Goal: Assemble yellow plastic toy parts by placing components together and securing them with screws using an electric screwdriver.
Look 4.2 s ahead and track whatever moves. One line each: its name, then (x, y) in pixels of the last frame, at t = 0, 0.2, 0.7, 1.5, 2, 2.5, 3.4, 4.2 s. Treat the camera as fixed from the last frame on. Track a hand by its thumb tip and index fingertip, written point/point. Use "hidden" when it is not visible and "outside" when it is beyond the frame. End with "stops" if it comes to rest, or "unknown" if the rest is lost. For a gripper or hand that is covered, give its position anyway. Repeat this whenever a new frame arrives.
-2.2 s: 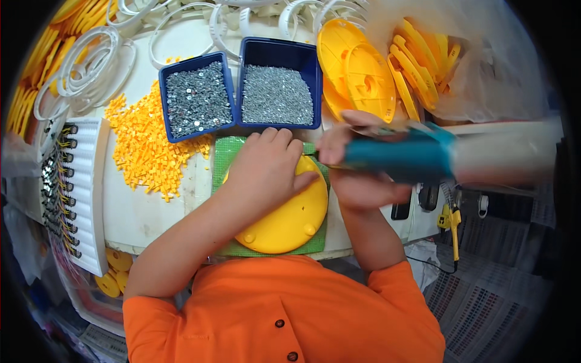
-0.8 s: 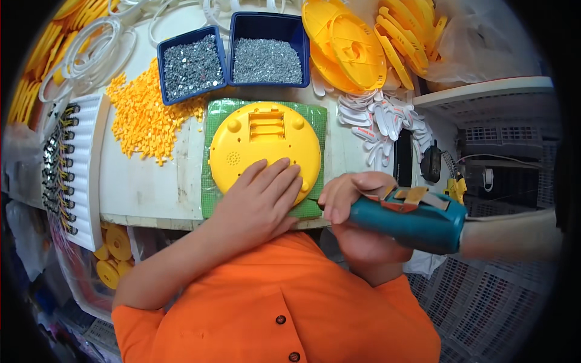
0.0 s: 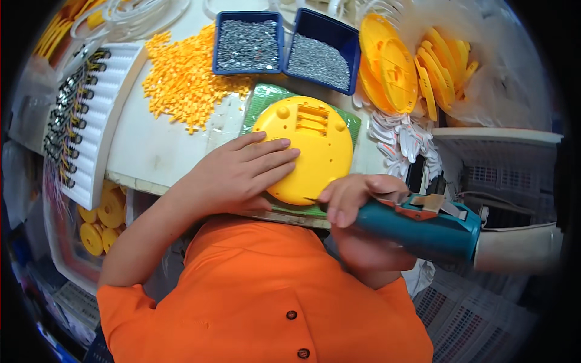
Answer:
teal electric screwdriver: (416, 227) (361, 234) (371, 213) (444, 52) stops
assembled round yellow toy: (302, 150) (302, 146) (303, 147) (296, 188) (229, 229) (104, 248) (102, 211) hidden
left hand: (273, 205)/(296, 167) (270, 192)/(287, 164) (277, 190)/(294, 164) (262, 212)/(275, 186) (197, 254)/(186, 203) (100, 254)/(105, 258) (91, 208)/(85, 207) (93, 28)/(96, 21)
right hand: (418, 257)/(369, 175) (362, 244)/(307, 182) (394, 199)/(328, 142) (395, 208)/(361, 159) (382, 199)/(360, 161) (220, 191)/(202, 179) unknown

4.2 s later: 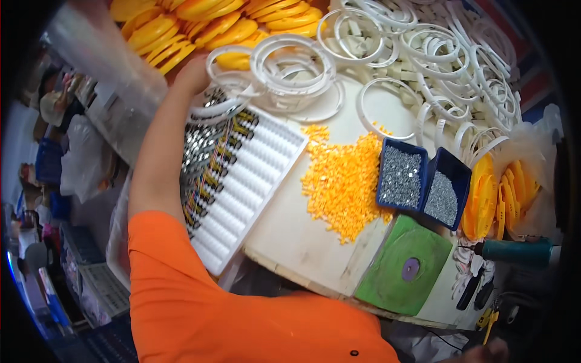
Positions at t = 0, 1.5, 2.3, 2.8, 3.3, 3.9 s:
round yellow base shell: hidden hidden (194, 62) (406, 266) (421, 267) (416, 272)
small white gearbox: hidden hidden (388, 91) (495, 242) (407, 265) (410, 266)
left hand: (223, 67)/(225, 58) (225, 56)/(226, 50) (141, 39)/(147, 25) (413, 225)/(416, 221) (390, 268)/(404, 245) (391, 282)/(414, 247)

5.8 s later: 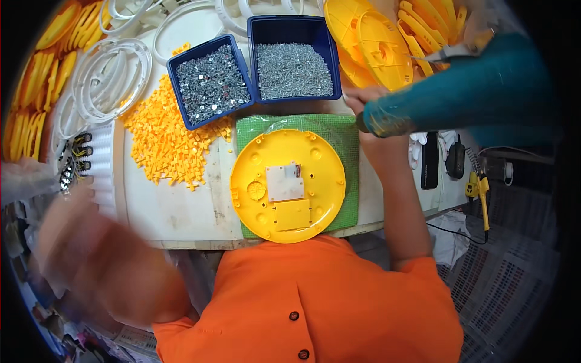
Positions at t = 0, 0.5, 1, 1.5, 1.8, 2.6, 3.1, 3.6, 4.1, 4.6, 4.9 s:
teal electric screwdriver: (458, 95) (458, 95) (458, 95) (458, 95) (458, 95) (458, 95) (458, 95) (458, 95) (359, 24) (400, 94) (413, 185)
round yellow base shell: (288, 186) (288, 186) (288, 186) (288, 186) (288, 186) (288, 186) (288, 186) (288, 186) (304, 184) (306, 178) (304, 182)
left hand: (208, 242)/(196, 208) (290, 182)/(300, 154) (285, 65)/(282, 59) (270, 168)/(265, 163) (269, 170)/(266, 165) (288, 73)/(283, 67) (261, 162)/(255, 157) (277, 208)/(275, 196) (297, 199)/(297, 162) (299, 192)/(303, 152) (299, 196)/(305, 159)
right hand: (348, 101)/(352, 98) (317, 169)/(316, 162) (303, 170)/(301, 162) (322, 157)/(317, 148) (338, 86)/(337, 75) (329, 72)/(328, 66) (314, 199)/(307, 195) (360, 169)/(365, 154) (446, 82)/(322, 20) (451, 141)/(357, 83) (445, 207)/(361, 151)

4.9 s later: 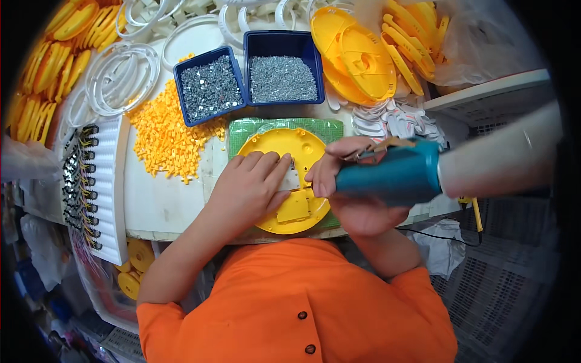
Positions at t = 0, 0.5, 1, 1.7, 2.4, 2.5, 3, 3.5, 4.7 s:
teal electric screwdriver: (386, 174) (365, 202) (373, 139) (360, 133) (369, 186) (345, 188) (386, 134) (402, 57) (402, 57)
left hand: (281, 195)/(287, 159) (288, 197)/(289, 161) (271, 222)/(273, 190) (269, 218)/(274, 194) (273, 218)/(272, 196) (271, 218)/(264, 200) (239, 205)/(223, 197) (94, 164)/(89, 162) (239, 192)/(237, 176)
right hand: (414, 185)/(327, 140) (367, 204)/(306, 181) (424, 156)/(311, 98) (400, 146)/(295, 103) (337, 178)/(277, 156) (336, 202)/(282, 179) (438, 172)/(332, 84) (401, 125)/(408, 85) (265, 191)/(260, 179)

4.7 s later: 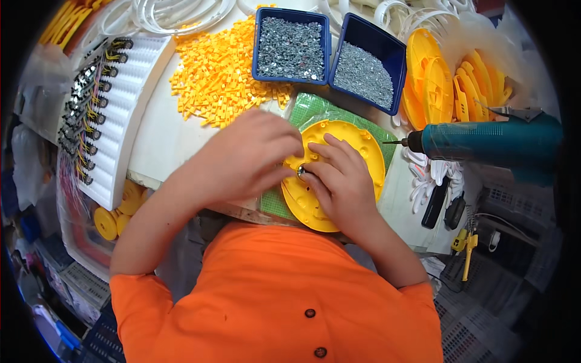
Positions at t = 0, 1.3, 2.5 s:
teal electric screwdriver: (486, 145) (441, 188) (427, 192)
left hand: (288, 170)/(296, 153) (306, 179)/(316, 171) (305, 180)/(322, 143)
right hand: (309, 177)/(311, 164) (479, 185)/(398, 116) (463, 219)/(385, 123)

